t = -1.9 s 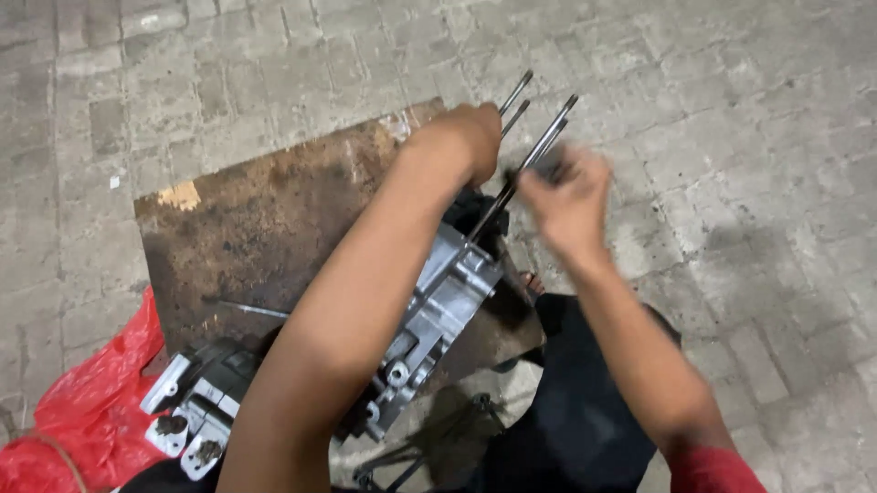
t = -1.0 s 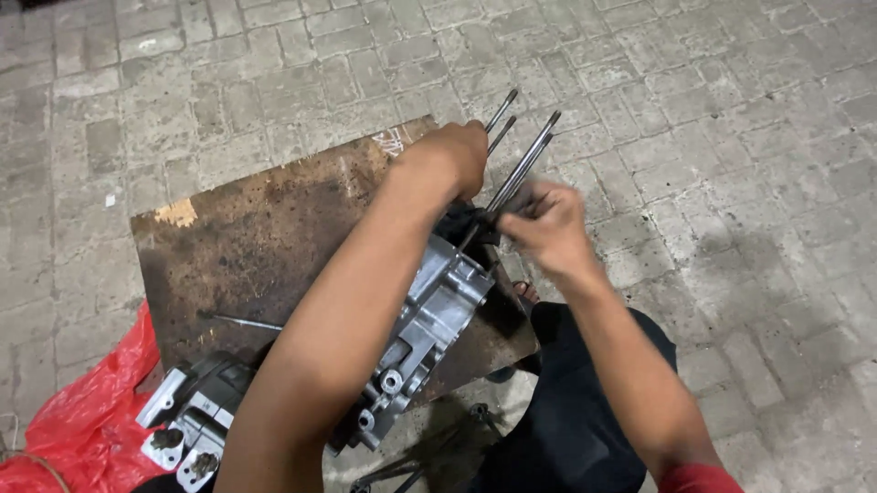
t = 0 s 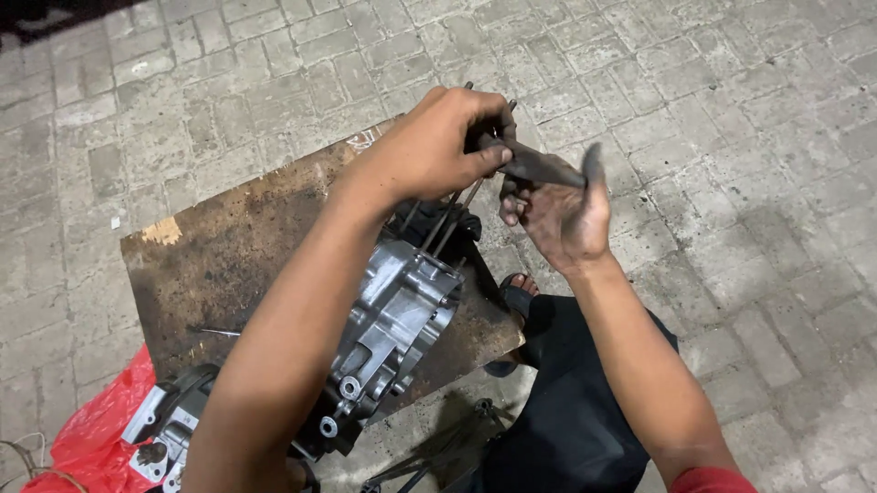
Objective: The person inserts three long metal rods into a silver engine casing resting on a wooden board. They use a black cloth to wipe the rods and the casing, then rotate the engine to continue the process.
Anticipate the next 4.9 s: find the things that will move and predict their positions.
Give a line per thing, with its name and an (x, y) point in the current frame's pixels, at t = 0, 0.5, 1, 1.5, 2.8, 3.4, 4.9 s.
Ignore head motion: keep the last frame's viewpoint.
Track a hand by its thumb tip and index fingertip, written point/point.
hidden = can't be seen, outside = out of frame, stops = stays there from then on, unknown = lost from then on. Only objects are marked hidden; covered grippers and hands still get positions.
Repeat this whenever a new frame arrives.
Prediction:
silver engine casing with long studs: (386, 315) (389, 328) (408, 324) (401, 326) (366, 306) (366, 307) (374, 307)
small dark piece of sandpaper: (534, 164) (508, 185) (494, 192) (530, 192) (460, 240) (472, 216) (472, 214)
left hand: (500, 163)/(498, 144) (492, 121)/(492, 91) (445, 380)/(413, 236) (417, 377)/(408, 247) (393, 376)/(370, 283) (393, 368)/(366, 276) (401, 378)/(388, 287)
right hand: (602, 144)/(511, 153) (500, 188)/(502, 183) (482, 200)/(491, 198) (517, 196)/(530, 199) (446, 255)/(470, 254) (454, 224)/(484, 232) (455, 226)/(477, 222)

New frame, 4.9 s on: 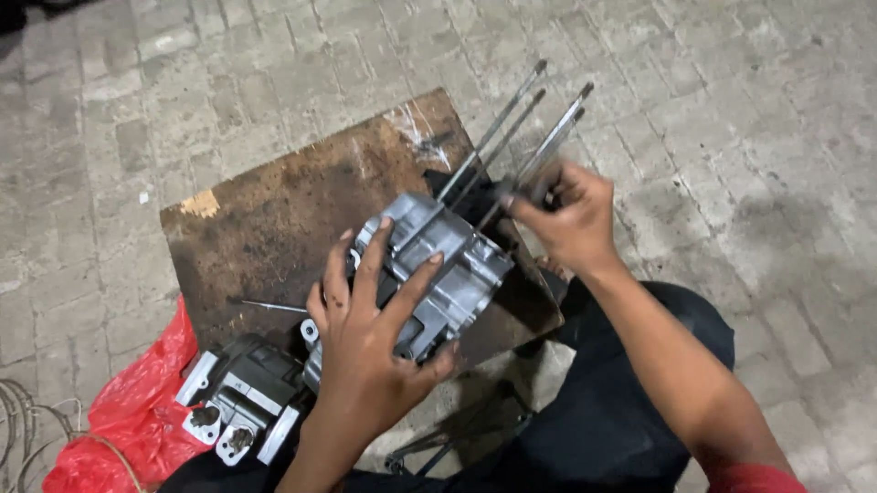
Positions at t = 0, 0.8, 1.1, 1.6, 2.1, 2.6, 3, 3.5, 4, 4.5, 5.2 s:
small dark piece of sandpaper: (525, 190) (504, 209) (509, 201) (529, 180) (508, 206) (527, 186) (539, 177) (510, 204) (549, 173) (546, 163) (563, 164)
left hand: (451, 352)/(444, 260) (450, 349)/(438, 262) (449, 354)/(438, 262) (451, 350)/(439, 263) (445, 360)/(436, 264) (447, 354)/(437, 262) (447, 356)/(437, 264) (449, 352)/(438, 264) (444, 357)/(437, 265) (451, 349)/(433, 263) (476, 368)/(420, 249)
right hand: (507, 203)/(530, 199) (486, 228)/(512, 226) (486, 219)/(520, 220) (508, 194)/(539, 191) (487, 226)/(519, 227) (502, 196)/(537, 204) (521, 181)/(561, 199) (496, 214)/(529, 226) (523, 186)/(539, 192) (518, 169)/(553, 183) (556, 170)/(569, 156)

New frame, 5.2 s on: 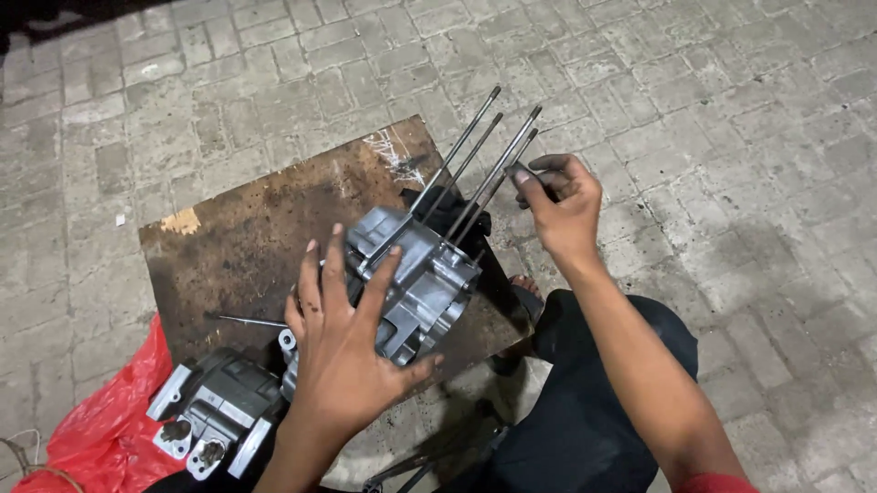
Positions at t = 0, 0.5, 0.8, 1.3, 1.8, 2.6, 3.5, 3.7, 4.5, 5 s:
silver engine casing with long studs: (403, 293) (402, 291) (401, 285) (402, 279) (409, 278) (404, 274) stops
small dark piece of sandpaper: (528, 175) (494, 226) (493, 207) (516, 167) (495, 213) (498, 205) (509, 188) (516, 180) (520, 169) (503, 199)
left hand: (452, 361)/(398, 249) (424, 341)/(401, 260) (420, 333)/(402, 262) (421, 357)/(409, 256) (423, 355)/(412, 257) (436, 350)/(408, 256) (423, 352)/(406, 256) stops
right hand: (522, 180)/(533, 168) (478, 238)/(480, 233) (473, 213)/(476, 213) (508, 173)/(509, 168) (482, 223)/(484, 210) (481, 213)/(493, 216) (496, 204)/(501, 196) (503, 196)/(505, 176) (504, 177)/(510, 170) (495, 212)/(500, 211)

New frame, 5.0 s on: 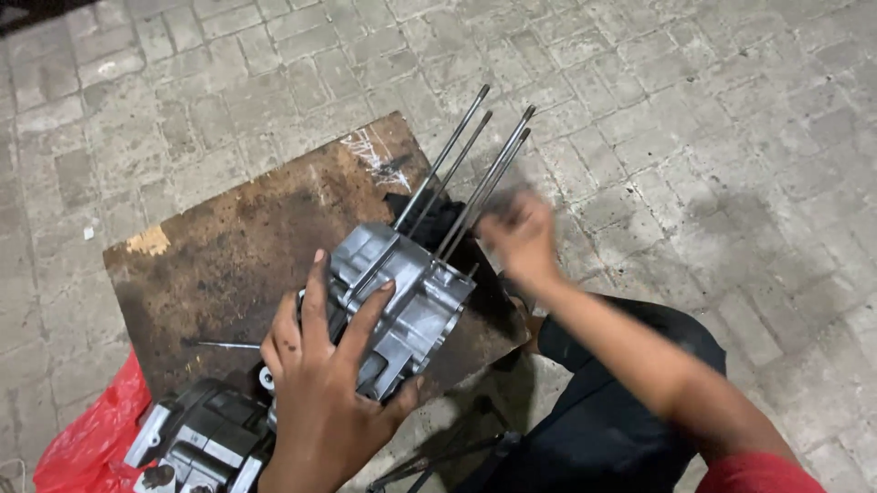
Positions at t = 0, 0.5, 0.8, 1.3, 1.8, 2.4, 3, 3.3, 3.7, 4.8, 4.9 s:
small dark piece of sandpaper: (496, 211) (479, 232) (517, 167) (498, 207) (468, 244) (467, 232) (478, 228) (482, 209) (479, 214) (473, 245) (473, 248)
right hand: (488, 225)/(494, 225) (467, 246)/(466, 231) (501, 178)/(505, 166) (486, 221)/(487, 204) (457, 248)/(454, 260) (458, 241)/(456, 238) (471, 229)/(471, 224) (503, 208)/(492, 195) (486, 211)/(479, 200) (478, 253)/(466, 234) (485, 259)/(466, 242)

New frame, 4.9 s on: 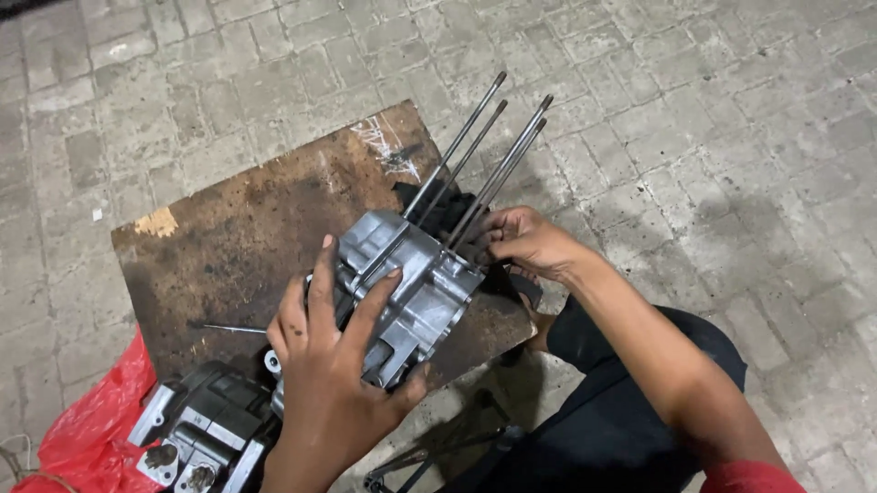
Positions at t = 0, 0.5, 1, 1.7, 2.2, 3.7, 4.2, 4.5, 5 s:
small dark piece of sandpaper: (480, 242) (568, 153) (502, 215) (475, 234) (481, 231) (477, 242) (493, 233) (483, 245) (508, 182)
right hand: (491, 254)/(472, 236) (574, 177)/(571, 162) (494, 215)/(477, 207) (481, 250)/(461, 241) (481, 270)/(467, 245) (501, 283)/(474, 248) (490, 283)/(502, 273) (497, 283)/(504, 272) (522, 249)/(524, 235)

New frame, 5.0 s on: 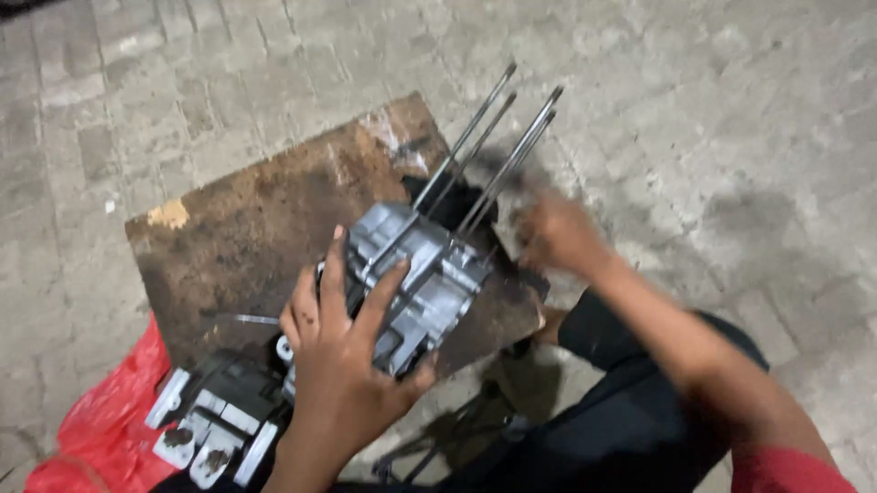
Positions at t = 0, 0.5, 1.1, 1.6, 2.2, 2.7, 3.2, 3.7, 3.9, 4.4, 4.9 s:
small dark piece of sandpaper: (515, 178) (481, 256) (483, 248) (513, 202) (517, 188) (520, 206) (513, 207) (508, 200) (490, 198) (495, 183) (483, 204)
right hand: (528, 245)/(530, 231) (496, 326)/(483, 296) (492, 296)/(471, 249) (527, 235)/(527, 233) (519, 209)/(515, 199) (518, 209)/(520, 195) (535, 203)/(511, 188) (513, 203)/(510, 194) (488, 213)/(490, 211) (495, 190)/(510, 171) (483, 213)/(505, 217)

